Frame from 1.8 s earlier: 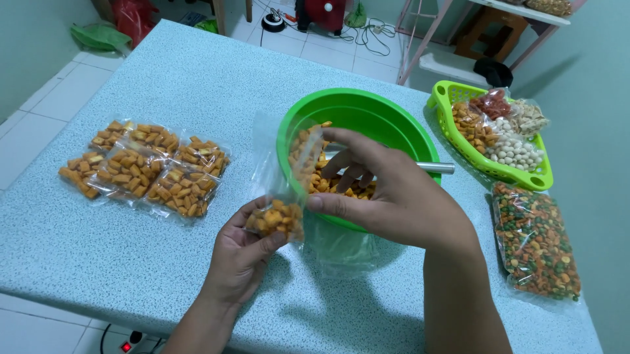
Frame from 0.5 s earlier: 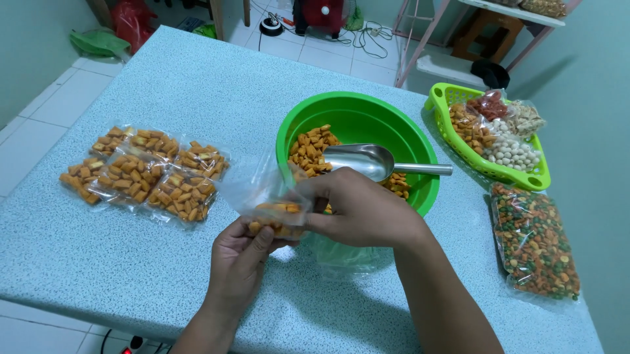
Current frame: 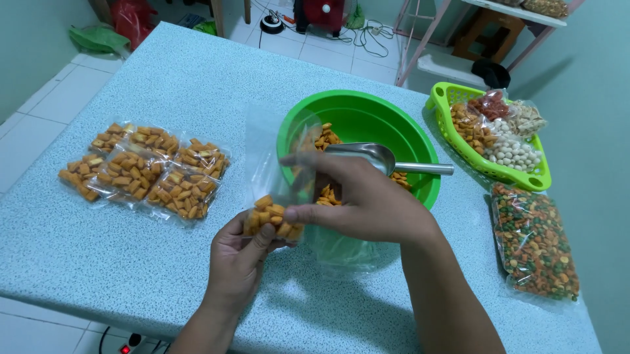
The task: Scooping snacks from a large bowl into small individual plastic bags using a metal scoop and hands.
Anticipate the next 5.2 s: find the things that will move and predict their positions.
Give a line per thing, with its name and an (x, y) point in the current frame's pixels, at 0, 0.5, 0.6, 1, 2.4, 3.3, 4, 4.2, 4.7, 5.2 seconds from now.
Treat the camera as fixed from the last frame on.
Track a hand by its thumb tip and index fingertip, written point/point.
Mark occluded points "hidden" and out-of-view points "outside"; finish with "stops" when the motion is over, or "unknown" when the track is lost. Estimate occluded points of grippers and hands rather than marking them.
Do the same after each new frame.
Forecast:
clear plastic bag of orange snacks: (277, 200) (285, 205) (289, 207) (279, 202) (373, 118) (365, 107) (354, 121) (351, 122) (349, 131) (358, 126)
left hand: (270, 227)/(272, 205) (267, 233)/(275, 215) (267, 237)/(275, 224) (265, 233)/(274, 214) (357, 166)/(364, 133) (351, 136)/(353, 126) (344, 135)/(353, 119) (342, 137)/(355, 111) (335, 145)/(346, 136) (346, 147)/(359, 125)
right hand: (288, 217)/(277, 166) (356, 171)/(338, 155) (363, 168)/(353, 171) (345, 182)/(328, 119) (369, 158)/(360, 117) (360, 143)/(359, 117) (355, 144)/(356, 94) (360, 132)/(356, 104) (381, 112)/(374, 101) (390, 103)/(385, 97)

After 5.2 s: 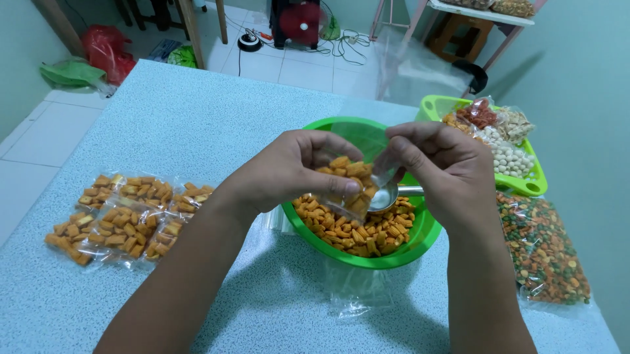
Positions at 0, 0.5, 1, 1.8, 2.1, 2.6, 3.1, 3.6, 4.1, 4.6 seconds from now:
clear plastic bag of orange snacks: (364, 167) (360, 177) (343, 180) (299, 183) (295, 185) (294, 184) (290, 181) (285, 178) (287, 181) (288, 184)
metal scoop: (379, 195) (379, 195) (379, 195) (379, 195) (379, 195) (379, 195) (379, 195) (365, 191) (364, 175) (365, 186)
left hand: (354, 190)/(363, 163) (343, 203)/(344, 190) (311, 192)/(318, 170) (277, 180)/(286, 173) (273, 177)/(278, 174) (268, 173)/(273, 172) (259, 166)/(269, 169) (241, 158)/(262, 165) (251, 165)/(269, 170) (252, 165)/(269, 169)
right hand: (395, 143)/(389, 136) (449, 134)/(457, 126) (430, 165)/(436, 140) (384, 201)/(396, 111) (372, 196)/(371, 127) (373, 210)/(373, 123) (420, 163)/(411, 121) (382, 193)/(396, 186) (388, 163)/(391, 157) (389, 175)/(389, 171)

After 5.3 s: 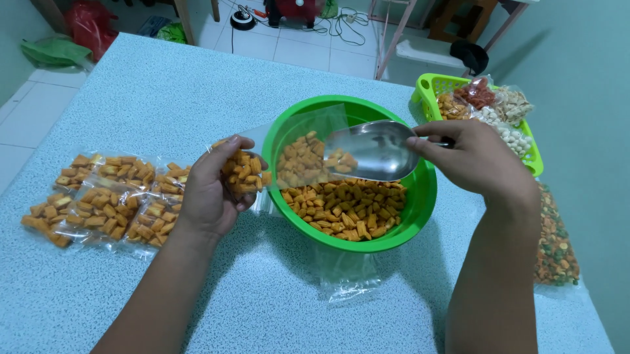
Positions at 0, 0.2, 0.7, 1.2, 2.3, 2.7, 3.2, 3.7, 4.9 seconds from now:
clear plastic bag of orange snacks: (272, 161) (274, 162) (277, 164) (276, 165) (277, 166) (265, 189) (279, 257) (287, 260) (301, 240)
metal scoop: (378, 150) (408, 135) (413, 138) (404, 144) (394, 147) (375, 166) (367, 215) (406, 203) (352, 193)
left hand: (235, 139)/(250, 148) (236, 139)/(249, 147) (242, 142)/(256, 149) (243, 143)/(257, 150) (244, 144)/(256, 149) (234, 165)/(251, 171) (248, 251)/(265, 249) (250, 259)/(264, 255) (305, 274)/(297, 226)
right hand: (409, 140)/(408, 138) (448, 132)/(442, 133) (454, 134)/(451, 128) (447, 141)/(446, 127) (435, 145)/(438, 128) (419, 158)/(418, 138) (412, 201)/(404, 178) (458, 190)/(447, 175) (349, 217)/(349, 210)

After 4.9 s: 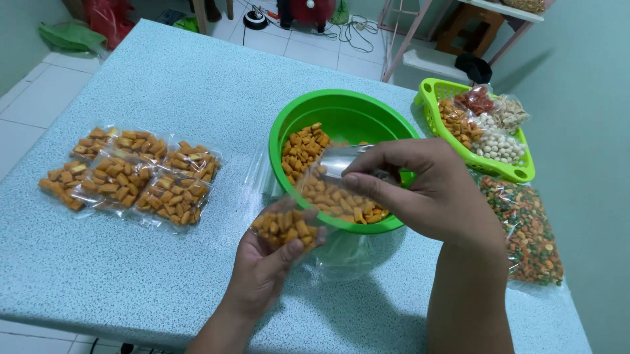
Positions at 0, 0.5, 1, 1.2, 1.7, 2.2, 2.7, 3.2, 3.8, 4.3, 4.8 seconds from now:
clear plastic bag of orange snacks: (298, 209) (302, 214) (300, 215) (297, 209) (299, 211) (301, 214) (314, 216) (280, 196) (272, 184) (279, 175) (290, 187)
left hand: (299, 245)/(295, 203) (289, 243)/(289, 220) (292, 244)/(291, 217) (295, 244)/(290, 212) (288, 241)/(289, 210) (289, 244)/(287, 222) (311, 253)/(306, 234) (274, 229)/(269, 213) (260, 200)/(268, 186) (264, 190)/(277, 189) (263, 192)/(271, 195)
right hand: (344, 184)/(344, 180) (351, 182)/(341, 160) (350, 184)/(348, 175) (347, 181)/(343, 152) (348, 169)/(347, 158) (344, 169)/(344, 164) (343, 177)/(336, 147) (290, 205)/(286, 202) (295, 175)/(284, 179) (310, 157)/(295, 166) (336, 125)/(329, 171)

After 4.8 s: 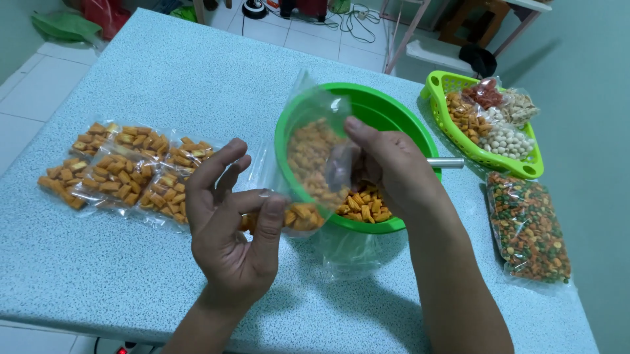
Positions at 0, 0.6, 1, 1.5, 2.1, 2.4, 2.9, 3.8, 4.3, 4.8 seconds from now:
clear plastic bag of orange snacks: (300, 192) (316, 208) (291, 205) (302, 170) (292, 163) (287, 163) (246, 153) (83, 134) (97, 132) (97, 132)
left hand: (273, 200)/(281, 202) (303, 228)/(310, 224) (277, 168)/(278, 187) (302, 186)/(264, 108) (286, 169)/(291, 167) (279, 166)/(288, 164) (244, 156)/(241, 142) (86, 126)/(86, 139) (126, 119)/(114, 109) (261, 163)/(247, 169)
right hand: (349, 126)/(340, 174) (334, 139)/(322, 154) (360, 167)/(339, 121) (315, 192)/(304, 157) (306, 180)/(288, 155) (302, 168)/(296, 158) (317, 167)/(313, 125) (391, 136)/(379, 121) (398, 138)/(403, 128) (399, 149)/(405, 133)

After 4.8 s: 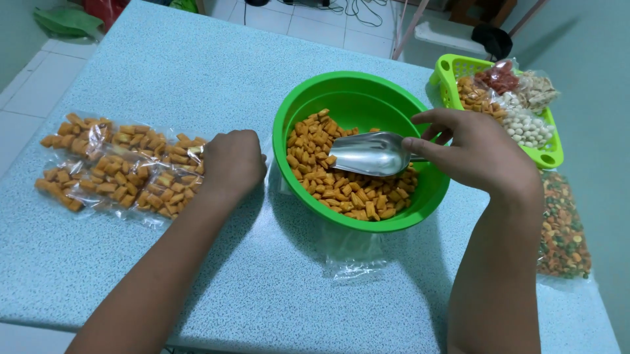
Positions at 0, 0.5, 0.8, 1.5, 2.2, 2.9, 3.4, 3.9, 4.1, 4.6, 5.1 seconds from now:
empty clear plastic bag: (354, 256) (354, 256) (354, 256) (361, 254) (381, 249) (334, 105) (310, 192) (317, 192) (316, 192) (317, 189) (308, 202)
left hand: (262, 158)/(247, 165) (267, 153)/(268, 135) (268, 196)/(254, 198) (329, 245)/(339, 245) (362, 241)/(352, 244) (276, 109)/(243, 75) (327, 161)/(331, 154) (331, 158)/(334, 132) (328, 157)/(330, 156) (326, 154)/(325, 148) (323, 152)/(315, 152)
right hand: (406, 141)/(412, 124) (401, 147)/(407, 125) (407, 149)/(413, 125) (417, 157)/(418, 128) (428, 156)/(428, 124) (406, 119)/(390, 120) (358, 151)/(351, 151) (348, 157)/(349, 161) (346, 158)/(343, 158) (339, 166)/(336, 138) (338, 164)/(342, 159)

